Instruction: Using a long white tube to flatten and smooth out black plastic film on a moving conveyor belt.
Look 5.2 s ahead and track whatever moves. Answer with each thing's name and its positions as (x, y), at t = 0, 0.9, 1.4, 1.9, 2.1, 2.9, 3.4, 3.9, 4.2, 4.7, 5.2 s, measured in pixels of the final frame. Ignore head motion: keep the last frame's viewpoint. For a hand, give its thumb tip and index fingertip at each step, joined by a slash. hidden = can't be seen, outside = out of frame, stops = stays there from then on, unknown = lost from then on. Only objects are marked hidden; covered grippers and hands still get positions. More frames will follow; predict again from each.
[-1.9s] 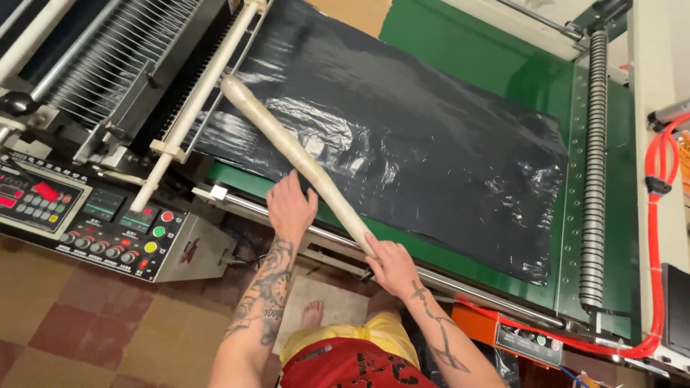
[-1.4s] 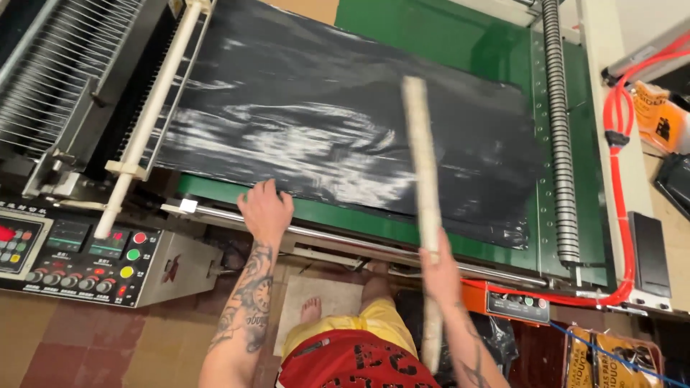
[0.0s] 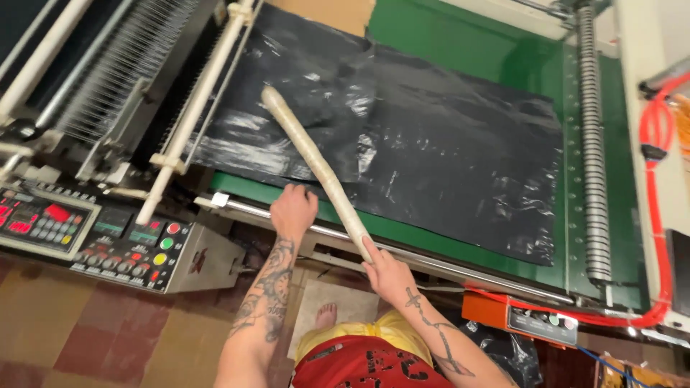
long white tube: (336, 196) (504, 252) (402, 216) (390, 202) (473, 228) (391, 213) (353, 199) (510, 248) (530, 260) (381, 212) (370, 205)
right hand: (364, 267)/(363, 239) (489, 273)/(510, 262) (408, 278)/(420, 252) (396, 261)/(406, 234) (460, 267)/(479, 249) (399, 275)/(409, 248) (381, 264)/(381, 238) (497, 280)/(517, 264) (506, 282)/(532, 270) (394, 272)/(402, 244) (383, 259)/(392, 233)

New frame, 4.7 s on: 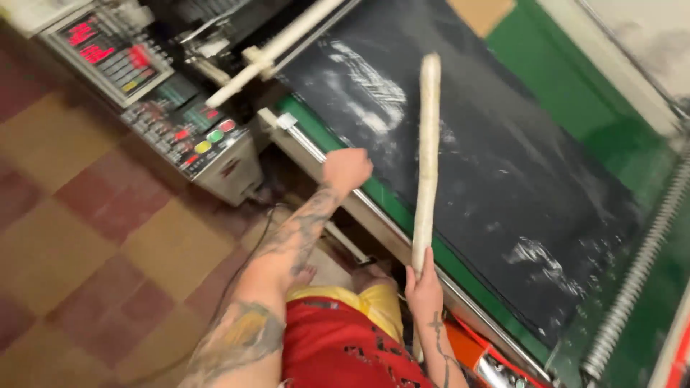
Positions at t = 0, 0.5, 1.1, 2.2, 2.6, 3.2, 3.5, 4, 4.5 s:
long white tube: (425, 210) (420, 199) (541, 329) (393, 170) (456, 231) (468, 228) (450, 216) (369, 91) (375, 132)
left hand: (362, 162)/(357, 173) (365, 160)/(355, 165) (362, 152)/(350, 161) (359, 156)/(353, 163) (358, 153)/(348, 157) (350, 152)/(340, 155) (384, 232)/(381, 215) (358, 157)/(342, 128) (366, 172)/(359, 147)
right hand: (408, 270)/(429, 250) (405, 253)/(425, 235) (504, 345)/(532, 350) (385, 241)/(400, 218) (419, 288)/(445, 275) (418, 294)/(446, 284) (407, 297)/(437, 286) (448, 271)/(454, 265) (485, 293)/(489, 292)

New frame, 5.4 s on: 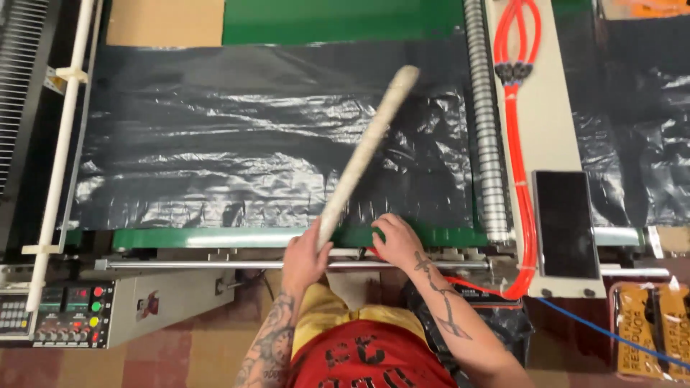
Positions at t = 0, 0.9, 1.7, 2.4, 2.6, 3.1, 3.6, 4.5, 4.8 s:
long white tube: (344, 192) (153, 207) (180, 212) (375, 206) (322, 191) (139, 217) (244, 201) (220, 205) (139, 228)
left hand: (333, 244)/(321, 219) (192, 238)/(165, 236) (202, 231)/(176, 225) (359, 247)/(355, 217) (309, 242)/(298, 216) (181, 236)/(151, 238) (265, 234)/(239, 223) (241, 239)/(217, 229) (174, 239)/(147, 243)
right hand: (375, 234)/(373, 226) (380, 220)/(379, 209) (374, 227)/(381, 209) (383, 221)/(386, 222) (383, 218)/(388, 210) (380, 220)/(391, 204) (379, 225)/(387, 209) (379, 229)/(390, 212) (382, 227)/(391, 214)

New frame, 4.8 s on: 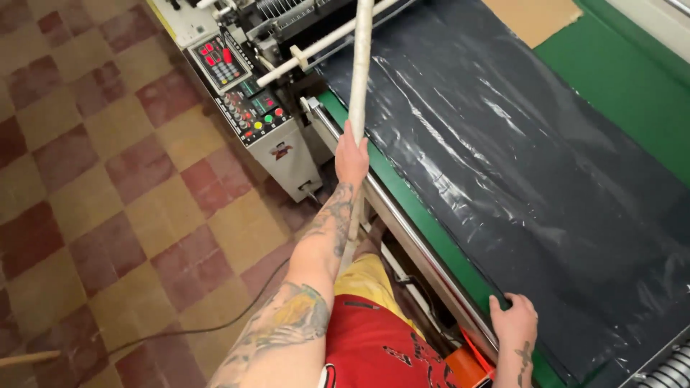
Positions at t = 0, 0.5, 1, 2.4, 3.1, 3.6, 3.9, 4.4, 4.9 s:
long white tube: (357, 108) (453, 181) (522, 271) (503, 258) (428, 151) (369, 105) (445, 173) (501, 230) (377, 104)
left hand: (365, 137)/(347, 121) (427, 212)/(427, 189) (468, 286)/(485, 264) (471, 282)/(483, 256) (407, 188)/(402, 164) (368, 142)/(353, 122) (421, 207)/(420, 182) (447, 256)/(458, 232) (373, 144)/(360, 124)

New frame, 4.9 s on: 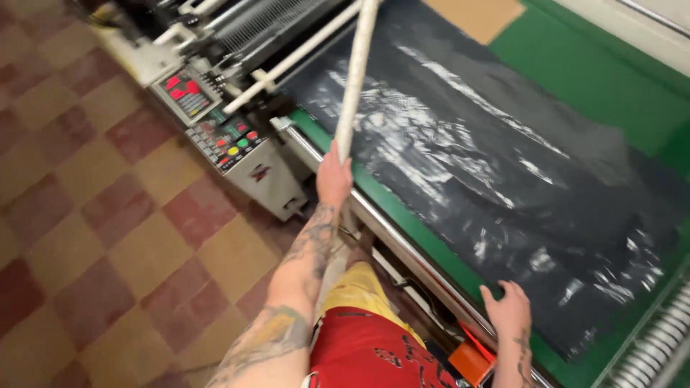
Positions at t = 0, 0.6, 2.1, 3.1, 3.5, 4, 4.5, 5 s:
long white tube: (347, 119) (386, 140) (338, 116) (476, 218) (352, 127) (363, 138) (519, 278) (486, 250)
left hand: (349, 158)/(334, 141) (375, 181)/(366, 160) (343, 154)/(327, 137) (426, 245)/(436, 221) (356, 160)/(341, 143) (360, 168)/(349, 150) (477, 294)/(491, 272) (438, 266)/(452, 242)
right hand: (483, 286)/(499, 283) (482, 286)/(494, 281) (483, 285)/(495, 280) (493, 281)/(497, 287) (486, 286)/(496, 284) (482, 316)/(485, 316) outside outside

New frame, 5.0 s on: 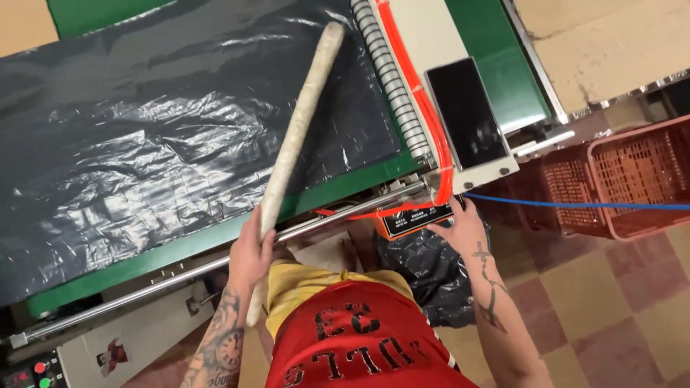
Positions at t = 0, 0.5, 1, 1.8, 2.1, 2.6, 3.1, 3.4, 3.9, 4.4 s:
long white tube: (280, 178) (93, 238) (79, 261) (74, 260) (75, 261) (76, 263) (72, 267) stops
left hand: (274, 233)/(259, 206) (141, 272)/(109, 268) (111, 278)/(81, 286) (111, 281)/(75, 288) (110, 279)/(76, 288) (109, 280)/(76, 290) (104, 283)/(73, 293) stops
right hand: (429, 230)/(450, 195) (432, 223)/(442, 198) (420, 229)/(435, 211) (420, 234)/(437, 217) (419, 233)/(440, 219) (416, 237)/(443, 245) stops

